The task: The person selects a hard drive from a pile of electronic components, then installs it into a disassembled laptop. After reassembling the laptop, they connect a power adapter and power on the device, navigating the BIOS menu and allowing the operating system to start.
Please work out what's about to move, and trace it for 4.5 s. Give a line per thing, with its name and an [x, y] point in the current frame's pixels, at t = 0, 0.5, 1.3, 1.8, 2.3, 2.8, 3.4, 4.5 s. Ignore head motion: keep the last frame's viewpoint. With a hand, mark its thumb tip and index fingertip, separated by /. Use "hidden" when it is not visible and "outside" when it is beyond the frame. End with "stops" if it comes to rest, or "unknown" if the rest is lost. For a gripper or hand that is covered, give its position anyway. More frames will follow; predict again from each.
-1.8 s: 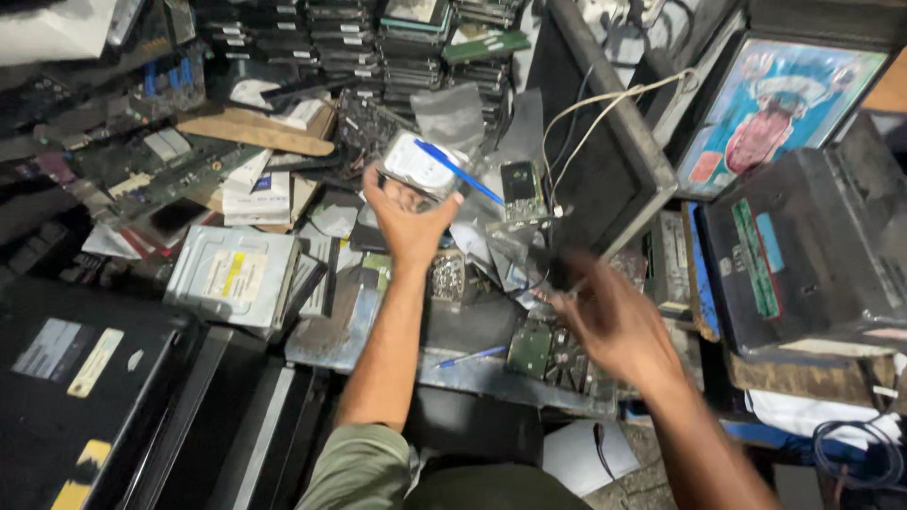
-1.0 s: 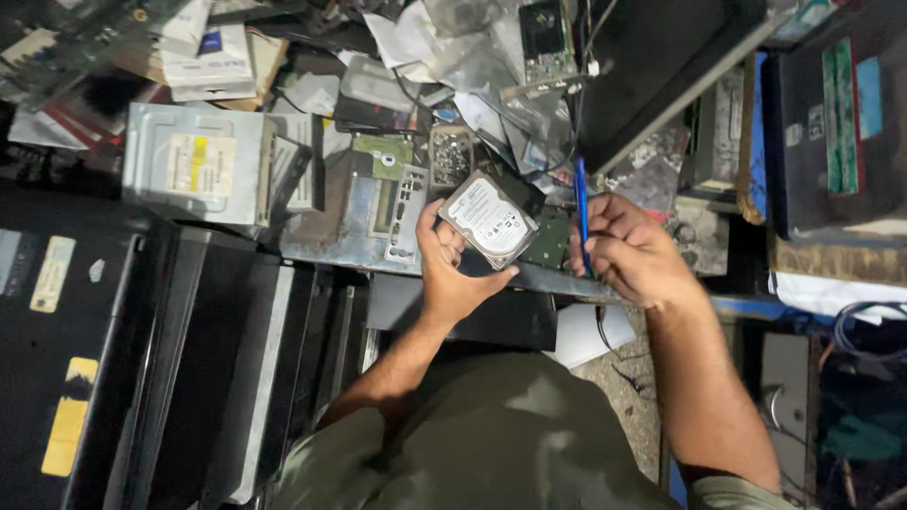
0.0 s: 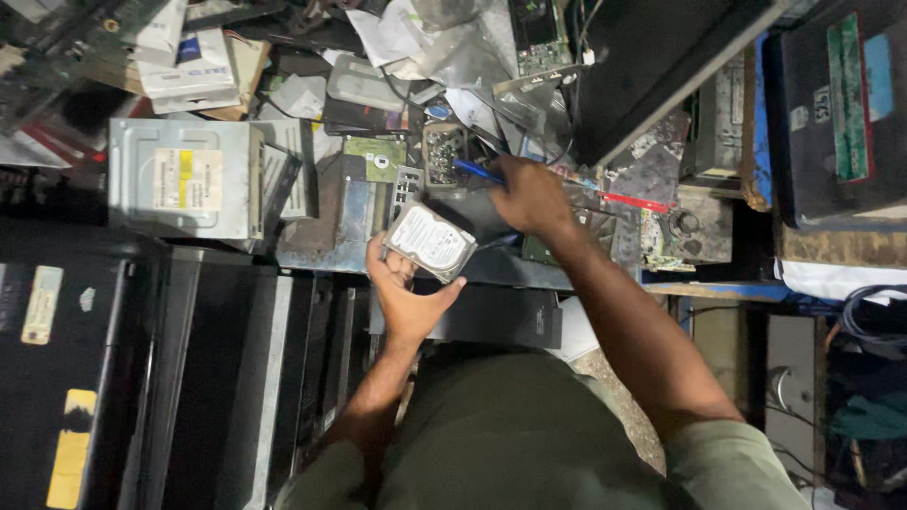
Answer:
hard drive with white label and dark blue underside: [429, 245] [426, 270] [585, 375] [569, 368] [485, 313] [463, 275] [393, 291] [414, 324]
hard drive with white label and teal underside: [429, 241] [423, 270] [548, 341] [618, 382] [622, 375] [583, 313] outside outside
blue pen: [485, 173] [527, 224] [600, 378] stops
left hand: [460, 279]/[384, 232] [458, 310]/[381, 257] [590, 429]/[566, 343] [575, 428]/[567, 328] [402, 306]/[527, 289] [386, 248]/[508, 264] [337, 288]/[415, 267] [360, 299]/[435, 268]
right hand: [494, 188]/[495, 168] [542, 222]/[544, 207] [621, 383]/[567, 357] [612, 377]/[557, 343] [663, 358]/[580, 327] [631, 310]/[553, 271] outside [366, 69]/[367, 34]

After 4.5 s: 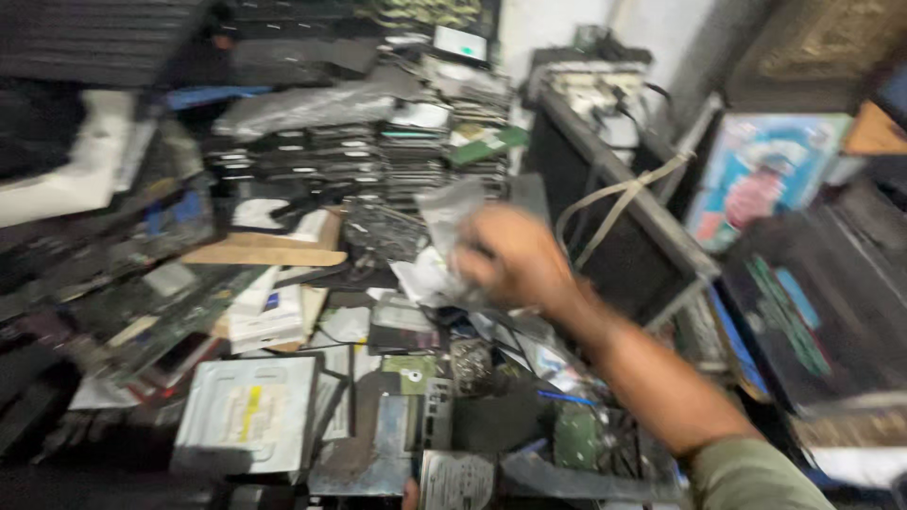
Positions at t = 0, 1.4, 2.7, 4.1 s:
hard drive with white label and dark blue underside: [456, 482] outside hidden outside
left hand: [404, 452]/[474, 421] outside unknown

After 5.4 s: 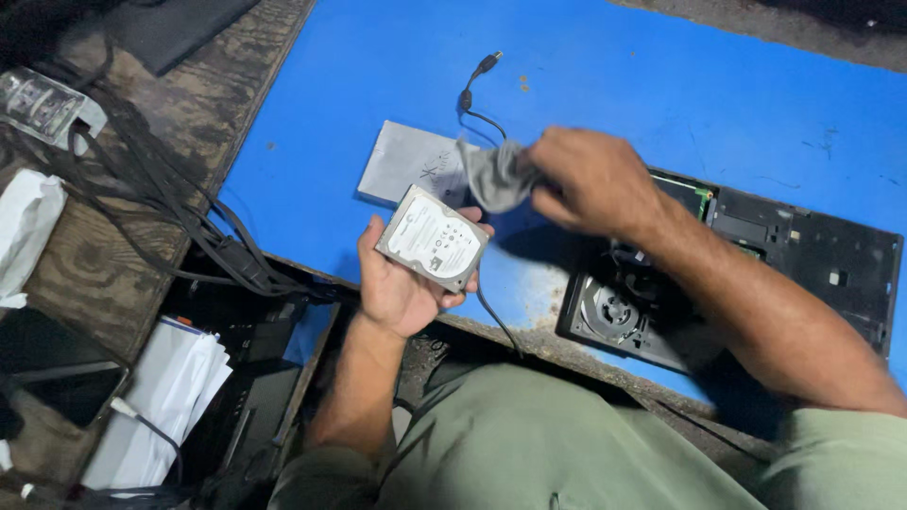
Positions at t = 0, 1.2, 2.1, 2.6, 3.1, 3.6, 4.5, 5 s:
hard drive with white label and dark blue underside: [432, 238] [680, 237] [692, 228] [686, 221] [690, 216] [692, 210] [660, 211] [666, 216]
grey cloth rag: [497, 174] [376, 142] stops
left hand: [367, 211]/[469, 205] [630, 205]/[703, 214] [640, 208]/[664, 180] [628, 201]/[651, 181] [654, 228]/[621, 217] [641, 242]/[674, 164] [617, 236]/[637, 178] [629, 239]/[636, 185]
right hand: [535, 189]/[525, 171] [685, 296]/[759, 231] [687, 282]/[760, 225] [692, 275]/[766, 215] [735, 219]/[742, 259] [748, 198]/[723, 246] [840, 196]/[830, 208] [829, 206]/[819, 219]

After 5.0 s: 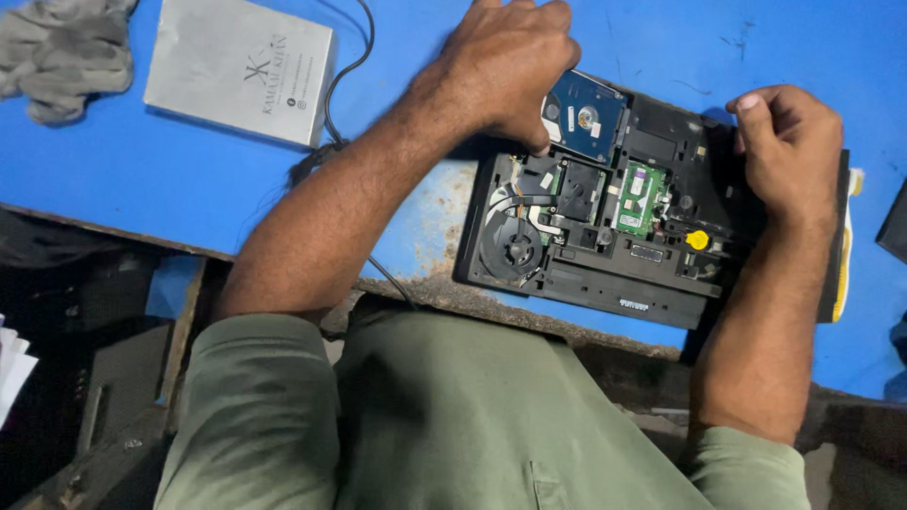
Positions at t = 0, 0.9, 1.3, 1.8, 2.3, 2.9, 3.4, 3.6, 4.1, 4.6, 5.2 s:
hard drive with white label and dark blue underside: [581, 116] [599, 116] [600, 113] [597, 108] [594, 103] [579, 98] [576, 88] [577, 85] [578, 91] [574, 96] [557, 94]
left hand: [538, 145]/[549, 73] [541, 129]/[560, 84] [546, 102]/[576, 57] [570, 117]/[606, 33] [570, 96]/[596, 7] [501, 92]/[525, 76] [505, 98]/[526, 77] [507, 100]/[526, 72] [507, 121]/[524, 81] [519, 94]/[495, 33] [526, 88]/[474, 40]
right hand: [749, 101]/[735, 115] [707, 122]/[718, 114] [691, 120]/[710, 103] [678, 129]/[706, 98] [657, 144]/[693, 106] [628, 170]/[629, 137] [605, 179]/[602, 135] [605, 183]/[601, 133] [613, 184]/[608, 136] [791, 131]/[815, 96] [761, 181]/[776, 155]

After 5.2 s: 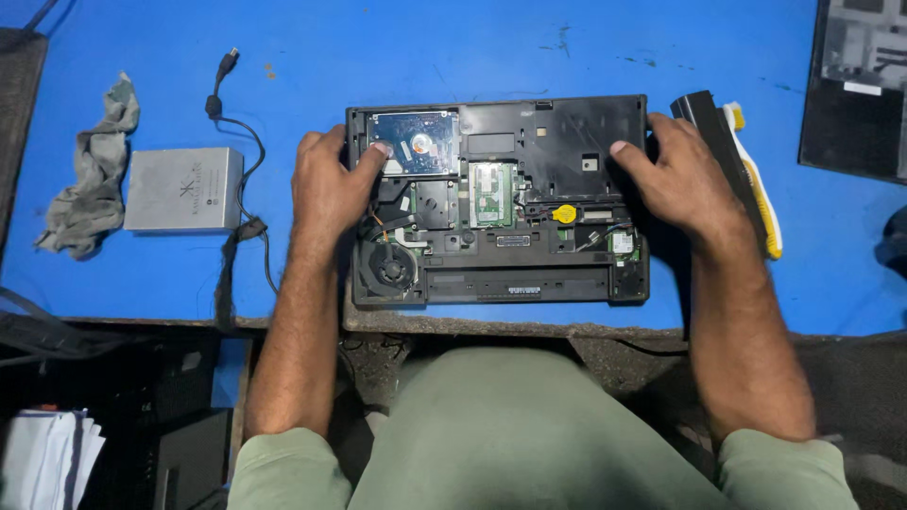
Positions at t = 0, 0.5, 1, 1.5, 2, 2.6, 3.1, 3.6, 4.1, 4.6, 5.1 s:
hard drive with white label and dark blue underside: [414, 143] [350, 183] [369, 299] [381, 188] [423, 94] [423, 94] [423, 94] hidden hidden hidden hidden
black laptop: [497, 201] [483, 180] [477, 267] [456, 214] [488, 175] [510, 162] stops
black laptop bottom cover: [857, 88] [857, 88] [857, 88] [857, 88] [857, 88] outside outside [557, 90] [525, 125] [522, 145] [517, 142]
left hand: [385, 147]/[343, 130] [306, 203]/[241, 162] [324, 310]/[247, 293] [340, 207]/[248, 174] [369, 103]/[350, 89] [389, 109]/[354, 97] [358, 38]/outside outside [483, 46]/[465, 46] [489, 98]/[471, 73] [526, 116]/[521, 66]
right hand: [620, 147]/[643, 120] [671, 150]/[716, 71] [705, 185]/[737, 149] [681, 121]/[723, 25] [604, 52]/[638, 24] [833, 58]/[884, 35] outside [647, 12]/[631, 7] [630, 90]/[646, 42] [599, 287]/[639, 218] [600, 276]/[634, 224]

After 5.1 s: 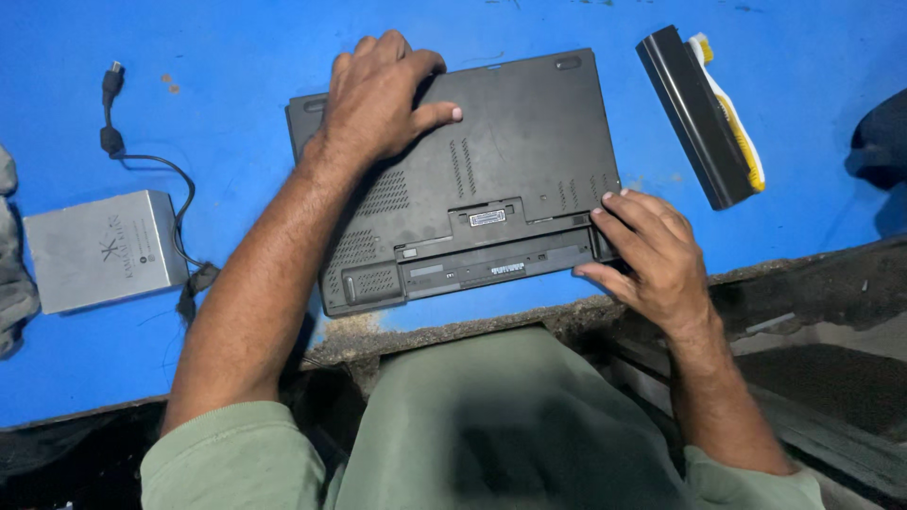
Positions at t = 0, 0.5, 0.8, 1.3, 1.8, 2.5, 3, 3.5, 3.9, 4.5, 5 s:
black laptop: [458, 184] [458, 184] [458, 184] [458, 184] [458, 184] [435, 166] [468, 164] [457, 156] [488, 251] [465, 262] [565, 230]
black laptop bottom cover: [458, 163] [457, 162] [449, 161] [453, 165] [434, 178] [406, 162] [424, 270] [355, 270] hidden hidden hidden
left hand: [458, 121]/[438, 67] [451, 124]/[429, 77] [449, 120]/[422, 73] [423, 121]/[381, 95] [384, 127]/[340, 89] [296, 172]/[228, 125] [316, 322]/[279, 214] [152, 382]/[273, 183] [87, 325]/[235, 176] outside/[143, 317] [173, 131]/[132, 125]
right hand: [574, 274]/[596, 215] [567, 271]/[592, 220] [567, 267]/[595, 220] [566, 270]/[600, 226] [573, 276]/[610, 210] [598, 105]/[605, 62] [615, 124]/outside [543, 180]/[601, 57] [588, 339]/[595, 340] [583, 334]/[591, 331] [690, 325]/[714, 305]

